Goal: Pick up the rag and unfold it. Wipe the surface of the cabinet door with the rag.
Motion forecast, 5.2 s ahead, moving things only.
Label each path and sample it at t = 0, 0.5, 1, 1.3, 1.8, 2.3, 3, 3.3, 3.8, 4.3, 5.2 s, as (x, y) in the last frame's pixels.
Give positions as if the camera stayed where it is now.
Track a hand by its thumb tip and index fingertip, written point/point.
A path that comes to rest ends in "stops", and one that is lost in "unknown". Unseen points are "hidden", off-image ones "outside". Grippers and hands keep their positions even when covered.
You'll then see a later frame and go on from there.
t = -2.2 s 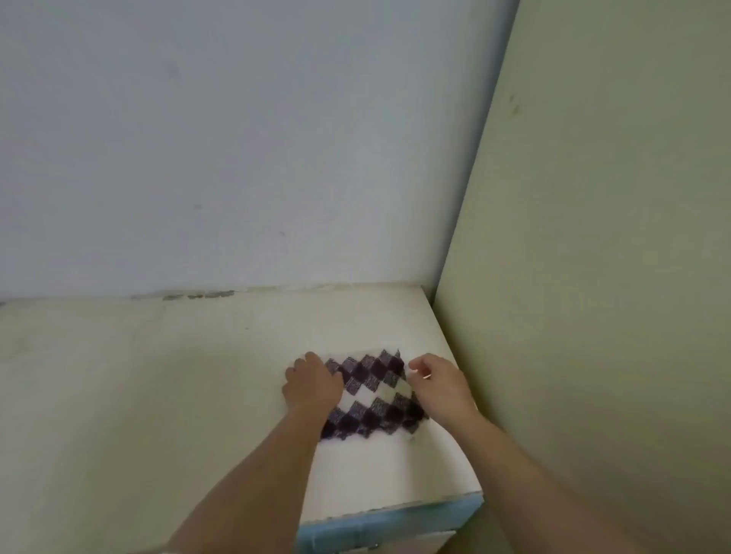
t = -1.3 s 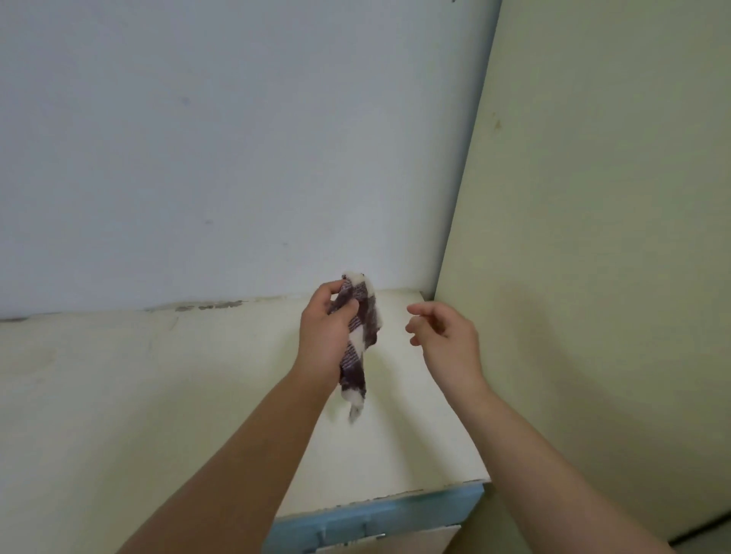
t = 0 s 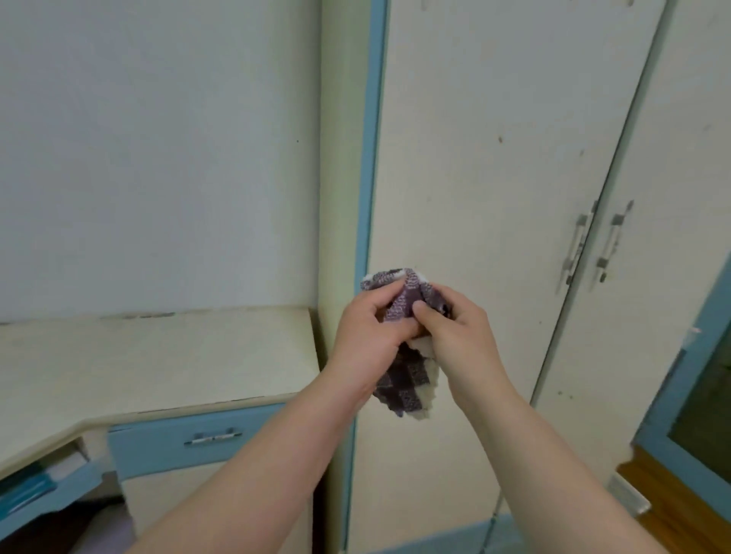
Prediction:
purple and white checkered rag: (405, 345) (503, 298) (521, 209) (524, 193) (514, 194) (513, 194) (498, 189) (502, 175) (522, 73) outside outside
left hand: (428, 324)/(418, 273) (443, 245)/(461, 228) (423, 162)/(434, 155) (407, 161)/(420, 163) (397, 165)/(401, 170) (468, 181)/(421, 150) (477, 188)/(437, 149) (479, 177)/(437, 126) (493, 66)/outside outside outside
right hand: (413, 303)/(403, 285) (531, 233)/(521, 232) (603, 161)/(599, 153) (577, 159)/(572, 159) (554, 167)/(553, 155) (525, 168)/(532, 176) (478, 197)/(486, 163) (473, 184)/(493, 141) (496, 75)/(517, 20) outside outside

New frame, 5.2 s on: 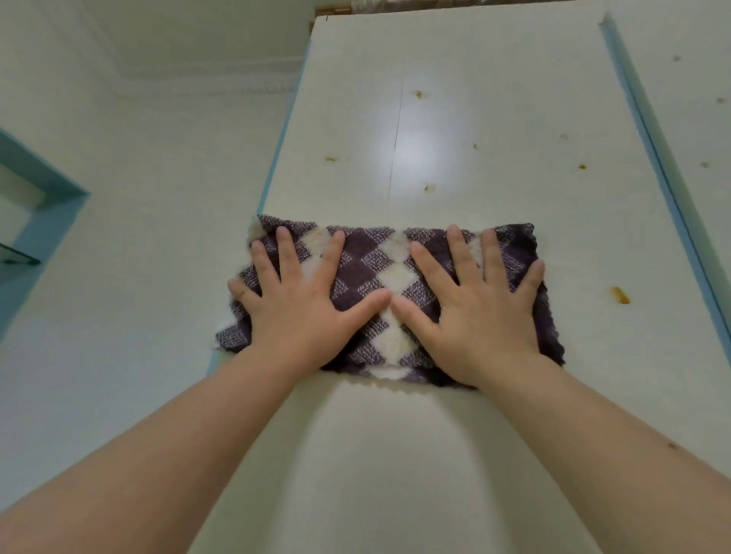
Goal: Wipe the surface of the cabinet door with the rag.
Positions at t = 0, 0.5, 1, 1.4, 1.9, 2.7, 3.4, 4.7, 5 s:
purple and white checkered rag: (391, 299) (383, 179) (386, 129) (391, 104) (407, 105) (525, 118) (429, 96) (515, 101) (445, 95)
left hand: (391, 290)/(338, 224) (381, 170)/(344, 128) (386, 119)/(353, 87) (388, 102)/(358, 69) (401, 103)/(371, 70) (533, 108)/(492, 73) (423, 96)/(389, 66) (510, 95)/(478, 61) (433, 89)/(403, 59)
right hand: (396, 291)/(417, 229) (387, 172)/(406, 133) (390, 121)/(409, 89) (395, 103)/(415, 71) (415, 99)/(430, 68) (543, 108)/(555, 75) (445, 89)/(458, 60) (538, 92)/(553, 66) (463, 84)/(477, 59)

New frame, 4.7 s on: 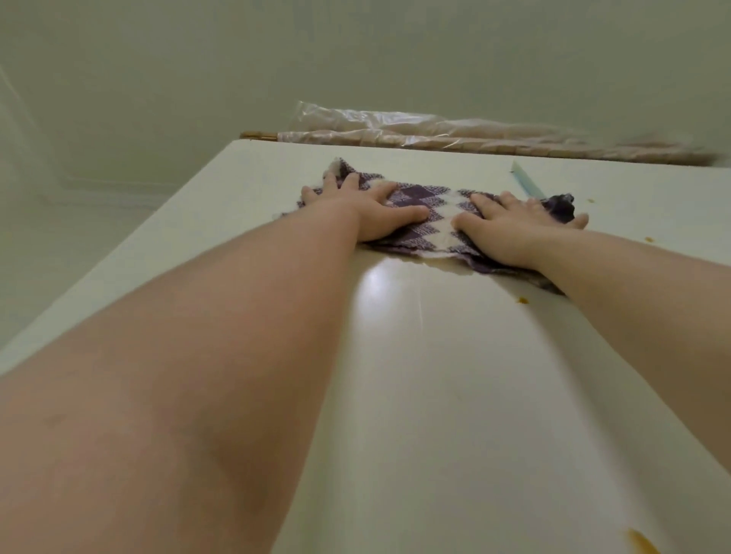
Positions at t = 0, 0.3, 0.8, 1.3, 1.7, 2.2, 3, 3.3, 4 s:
purple and white checkered rag: (436, 220) (359, 209) (286, 207) (354, 212) (452, 243) (460, 302) (442, 359) (436, 285) (446, 367)
left hand: (428, 211)/(394, 180) (341, 199)/(314, 171) (266, 200)/(236, 175) (325, 207)/(302, 178) (436, 220)/(396, 195) (444, 299)/(404, 238) (426, 351)/(382, 267) (420, 277)/(385, 226) (427, 354)/(379, 276)
right hand: (459, 213)/(473, 192) (377, 197)/(394, 178) (306, 192)/(301, 174) (380, 199)/(375, 177) (485, 233)/(478, 205) (491, 293)/(494, 249) (471, 352)/(482, 284) (458, 279)/(473, 239) (479, 357)/(492, 293)

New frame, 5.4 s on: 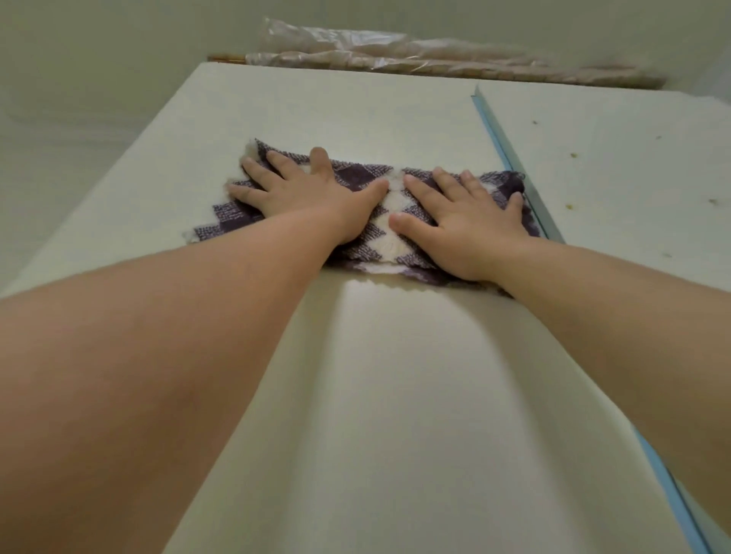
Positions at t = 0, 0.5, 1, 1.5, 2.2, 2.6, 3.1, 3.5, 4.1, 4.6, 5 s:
purple and white checkered rag: (379, 222) (373, 186) (381, 250) (396, 328) (414, 447) (433, 545) outside outside (376, 307) (365, 254) (368, 258)
left hand: (383, 178)/(308, 147) (381, 154)/(315, 130) (384, 210)/(319, 167) (411, 286)/(329, 218) (440, 400)/(345, 293) (450, 486)/(337, 352) outside/(306, 517) outside/(307, 415) (382, 273)/(308, 210) (372, 226)/(310, 176) (372, 233)/(309, 179)
right hand: (393, 212)/(405, 169) (386, 178)/(398, 142) (394, 241)/(408, 192) (416, 321)/(435, 256) (457, 466)/(473, 347) outside/(488, 410) outside outside/(465, 470) (392, 303)/(406, 235) (379, 251)/(395, 199) (379, 254)/(399, 203)

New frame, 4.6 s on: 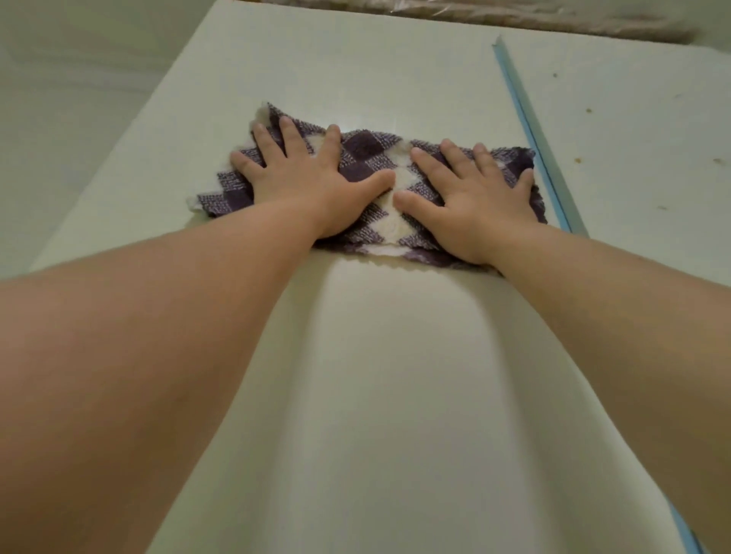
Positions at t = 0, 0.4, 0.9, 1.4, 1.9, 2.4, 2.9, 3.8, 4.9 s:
purple and white checkered rag: (383, 196) (386, 200) (369, 271) (303, 492) outside (217, 363) (250, 211) (216, 251) outside
left hand: (391, 168)/(332, 118) (391, 174)/(331, 121) (373, 239)/(307, 177) (295, 440)/(232, 314) outside (210, 323)/(153, 231) (242, 185)/(197, 128) (192, 226)/(143, 162) outside
right hand: (397, 191)/(413, 144) (397, 194)/(416, 148) (382, 266)/(404, 200) (312, 498)/(359, 386) outside (211, 358)/(255, 264) (241, 206)/(273, 150) (191, 241)/(234, 179) outside

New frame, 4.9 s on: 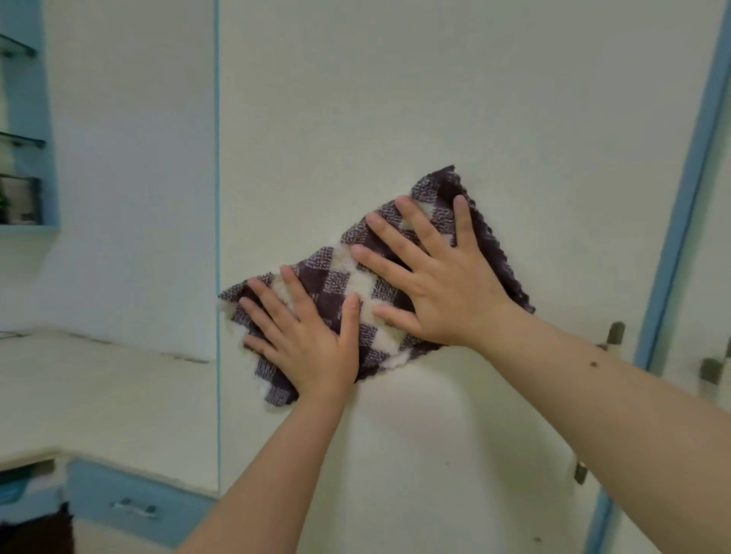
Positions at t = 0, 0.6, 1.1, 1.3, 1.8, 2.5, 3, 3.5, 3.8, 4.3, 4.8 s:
purple and white checkered rag: (370, 297) (428, 350) (435, 386) (425, 385) (304, 361) (337, 414) (445, 497) (493, 527) (440, 519) (296, 490) (254, 489)
left hand: (353, 288)/(282, 269) (409, 336)/(340, 303) (415, 371)/(349, 322) (406, 372)/(344, 319) (284, 345)/(232, 303) (317, 400)/(254, 371) (416, 484)/(343, 464) (462, 523)/(386, 510) (416, 516)/(348, 509) (272, 501)/(218, 506) (228, 516)/(190, 522)
right hand: (372, 301)/(360, 236) (432, 349)/(434, 286) (440, 387)/(447, 327) (432, 386)/(436, 328) (309, 361)/(305, 308) (348, 415)/(337, 362) (456, 500)/(433, 450) (499, 527)/(466, 478) (454, 523)/(416, 478) (300, 499)/(267, 456) (243, 508)/(210, 472)

